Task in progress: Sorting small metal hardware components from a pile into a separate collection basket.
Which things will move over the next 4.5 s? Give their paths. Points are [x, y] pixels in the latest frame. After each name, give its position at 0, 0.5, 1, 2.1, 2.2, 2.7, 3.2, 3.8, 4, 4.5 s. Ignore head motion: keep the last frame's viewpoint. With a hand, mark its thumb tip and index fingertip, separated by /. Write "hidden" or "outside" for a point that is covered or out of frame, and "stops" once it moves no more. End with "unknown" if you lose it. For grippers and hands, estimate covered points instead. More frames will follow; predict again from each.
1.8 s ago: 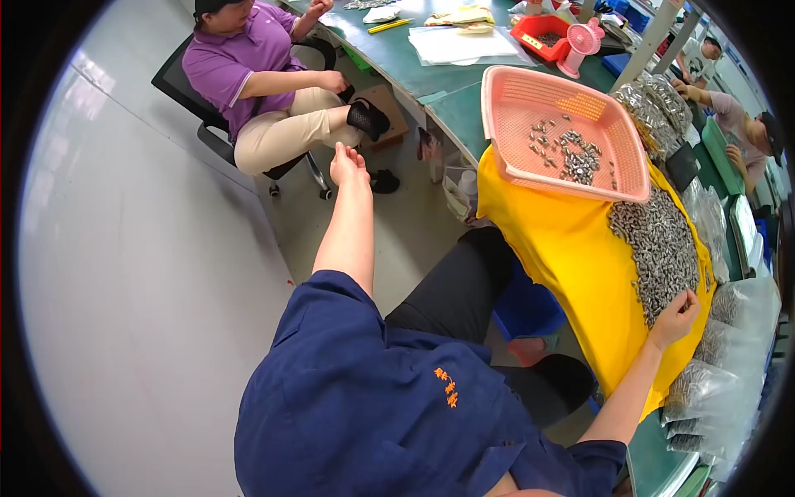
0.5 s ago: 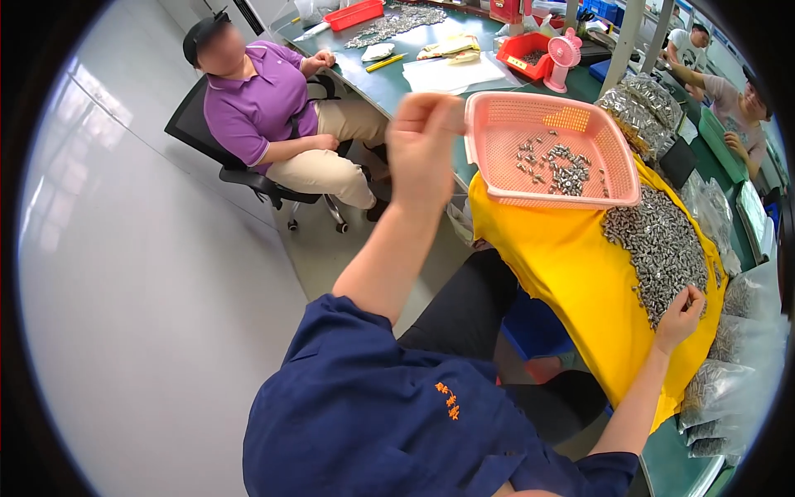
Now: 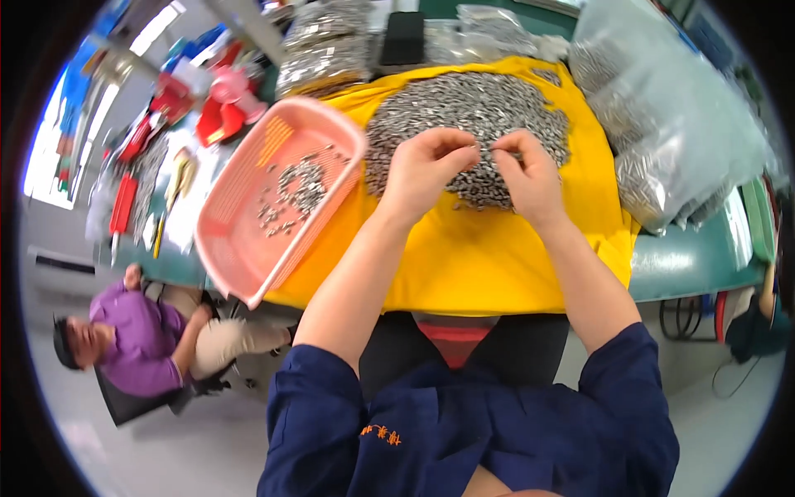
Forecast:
small silver metal part: [477, 145] [476, 155] [475, 165] hidden hidden hidden hidden hidden hidden hidden
thin metal pin tool: [491, 148] [480, 165] [484, 164] hidden hidden hidden hidden hidden hidden hidden
right hand: [499, 152]/[498, 147] [490, 166]/[488, 161] [492, 168]/[492, 163] [485, 166]/[484, 165] [499, 164]/[498, 163] [510, 153]/[507, 147] [522, 124]/[524, 115] [545, 148]/[547, 140] stops

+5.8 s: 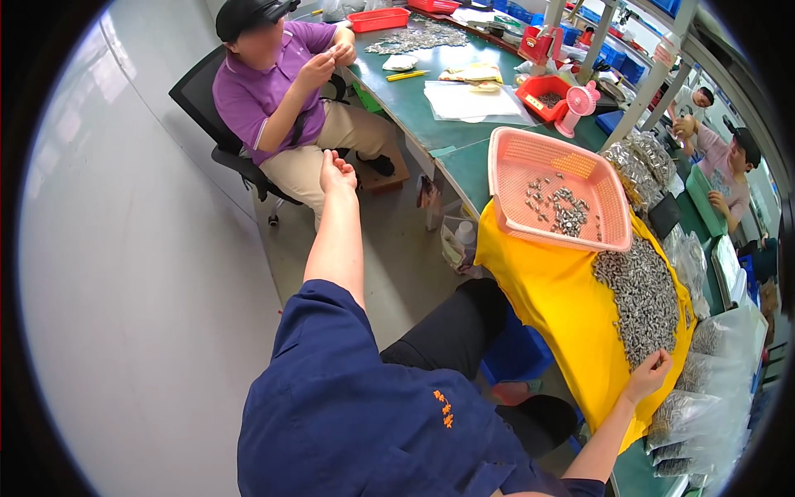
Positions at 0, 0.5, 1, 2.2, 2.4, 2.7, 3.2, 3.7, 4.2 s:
small silver metal part: hidden hidden hidden [649, 286] [648, 284] [650, 285] [648, 287] [641, 322] [636, 321]
left hand: [324, 150]/[328, 152] [326, 150]/[330, 154] [326, 130]/[331, 131] [647, 282]/[650, 281] [644, 279]/[648, 280] [646, 278]/[648, 282] [645, 283]/[647, 286] [637, 321]/[643, 317] [632, 320]/[635, 318]

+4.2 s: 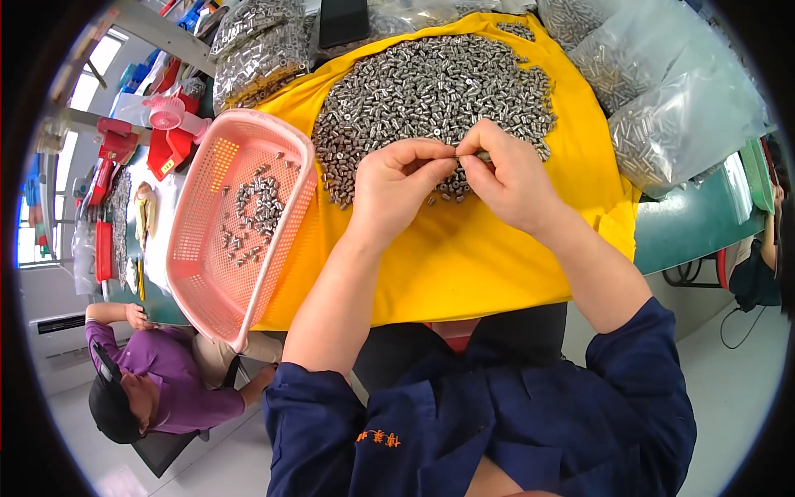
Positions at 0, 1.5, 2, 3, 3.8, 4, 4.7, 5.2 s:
small silver metal part: hidden hidden hidden hidden hidden [444, 127] [457, 151] [454, 148]
thin metal pin tool: hidden [456, 151] [463, 150] [481, 112] [467, 127] [465, 130] [463, 152] [462, 148]
left hand: [446, 163]/[448, 152] [432, 151]/[438, 138] [447, 153]/[452, 140] [395, 177]/[399, 146] [408, 142]/[407, 126] [435, 135]/[437, 125] [448, 157]/[452, 141] [441, 150]/[450, 134]
right hand: [470, 161]/[471, 154] [467, 155]/[468, 150] [473, 154]/[472, 149] [487, 123]/[487, 118] [476, 133]/[475, 128] [475, 136]/[474, 128] [470, 155]/[468, 149] [471, 151]/[468, 145]

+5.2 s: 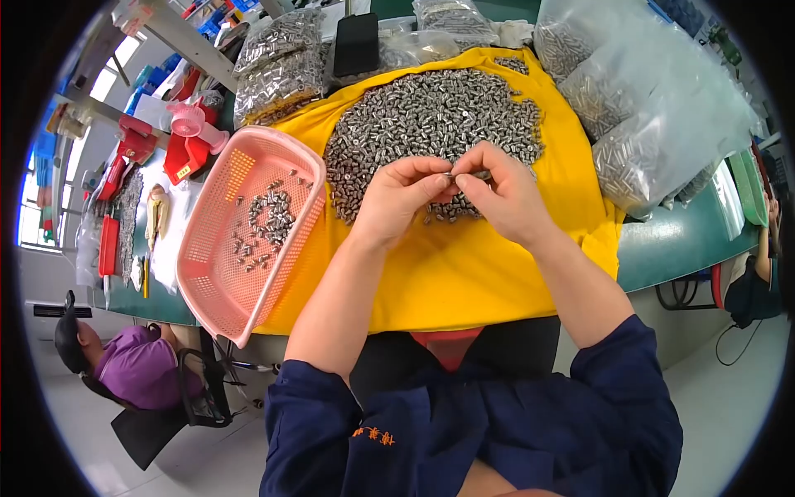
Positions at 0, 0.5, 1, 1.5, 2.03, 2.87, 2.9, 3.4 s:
left hand: [438, 178]/[447, 164] [444, 184]/[447, 173] [445, 186]/[450, 173] [438, 181]/[442, 170] [439, 176]/[448, 165] [275, 196]/[266, 182] [259, 206]/[249, 191] [66, 388]/[58, 376]
right hand: [464, 179]/[462, 174] [471, 184]/[471, 180] [467, 183]/[467, 179] [468, 179]/[469, 175] [467, 179]/[468, 174] [474, 159]/[471, 154] [472, 159]/[467, 153] unknown

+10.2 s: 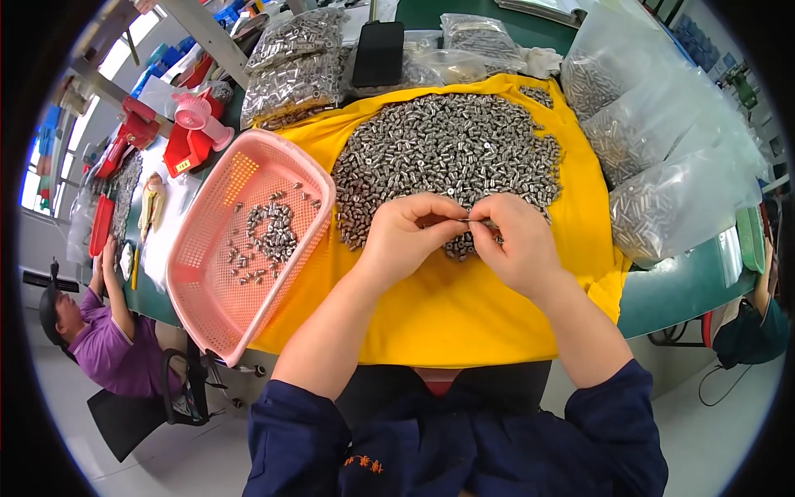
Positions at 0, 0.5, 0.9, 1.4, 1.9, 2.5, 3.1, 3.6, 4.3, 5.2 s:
small silver metal part: [466, 220] [449, 208] [458, 211] [466, 217] [470, 214] hidden hidden hidden hidden hidden
thin metal pin tool: [472, 220] [481, 205] [472, 214] [473, 218] [477, 212] [490, 196] [486, 196] [483, 199] [477, 207] [476, 208]
left hand: [457, 225]/[460, 215] [447, 213]/[449, 203] [448, 212]/[457, 202] [453, 219]/[461, 206] [461, 218]/[464, 208] [298, 212]/[287, 188] [411, 224]/[412, 213] [434, 181]/[443, 175] [427, 186]/[436, 178] [418, 176]/[424, 174]
right hand: [480, 226]/[482, 220] [485, 210]/[489, 209] [481, 216]/[484, 213] [482, 221]/[482, 216] [480, 216]/[483, 211] [492, 198]/[495, 199] [491, 199]/[492, 198] [488, 203]/[490, 200] [483, 211]/[484, 206] [481, 213]/[482, 208]

